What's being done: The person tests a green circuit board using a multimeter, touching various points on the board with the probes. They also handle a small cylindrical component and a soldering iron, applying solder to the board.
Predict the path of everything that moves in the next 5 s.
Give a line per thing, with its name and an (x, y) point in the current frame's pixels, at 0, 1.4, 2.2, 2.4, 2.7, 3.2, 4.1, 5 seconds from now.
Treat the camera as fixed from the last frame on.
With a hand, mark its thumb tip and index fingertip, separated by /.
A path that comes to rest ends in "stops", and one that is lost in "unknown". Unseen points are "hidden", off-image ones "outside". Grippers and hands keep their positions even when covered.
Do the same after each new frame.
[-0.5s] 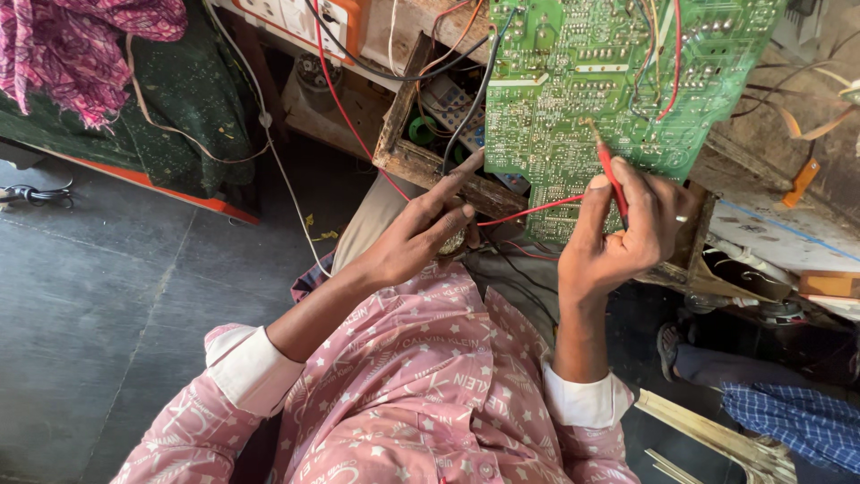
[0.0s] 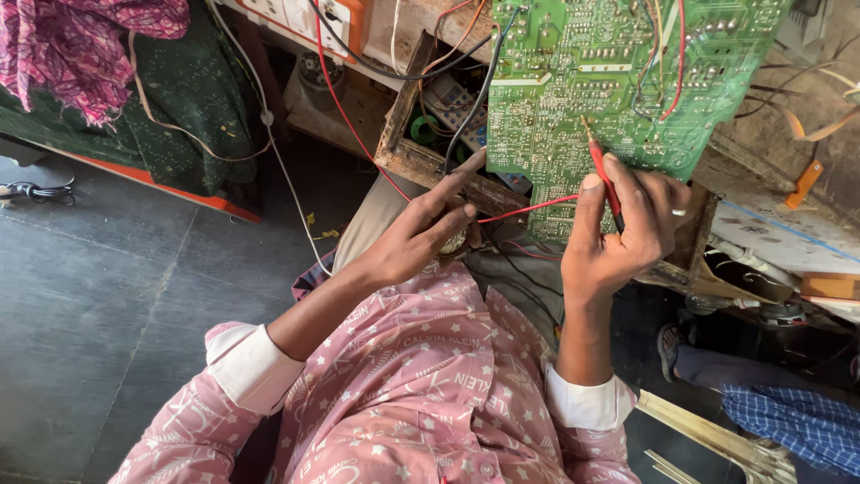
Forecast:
red multimeter probe: (602, 168) (609, 224) (583, 192) (605, 228) (653, 274) (650, 269) (579, 241) (587, 232)
right hand: (599, 178)/(610, 159) (612, 230)/(623, 215) (589, 202)/(602, 189) (601, 234)/(617, 223) (644, 287)/(663, 273) (637, 284)/(649, 266) (579, 248)/(586, 234) (584, 242)/(595, 228)

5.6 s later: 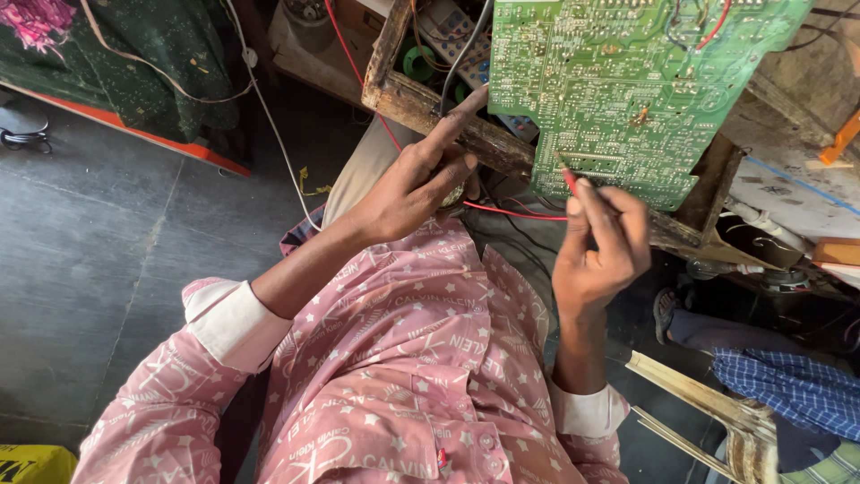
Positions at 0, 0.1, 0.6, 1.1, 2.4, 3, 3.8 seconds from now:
red multimeter probe: (572, 184) (576, 183) (591, 182) (637, 201) (607, 191) (597, 187) (572, 190)
right hand: (580, 198)/(592, 179) (580, 197)/(592, 179) (589, 194)/(600, 176) (642, 213)/(654, 204) (618, 203)/(630, 197) (603, 193)/(616, 189) (591, 204)/(604, 200)

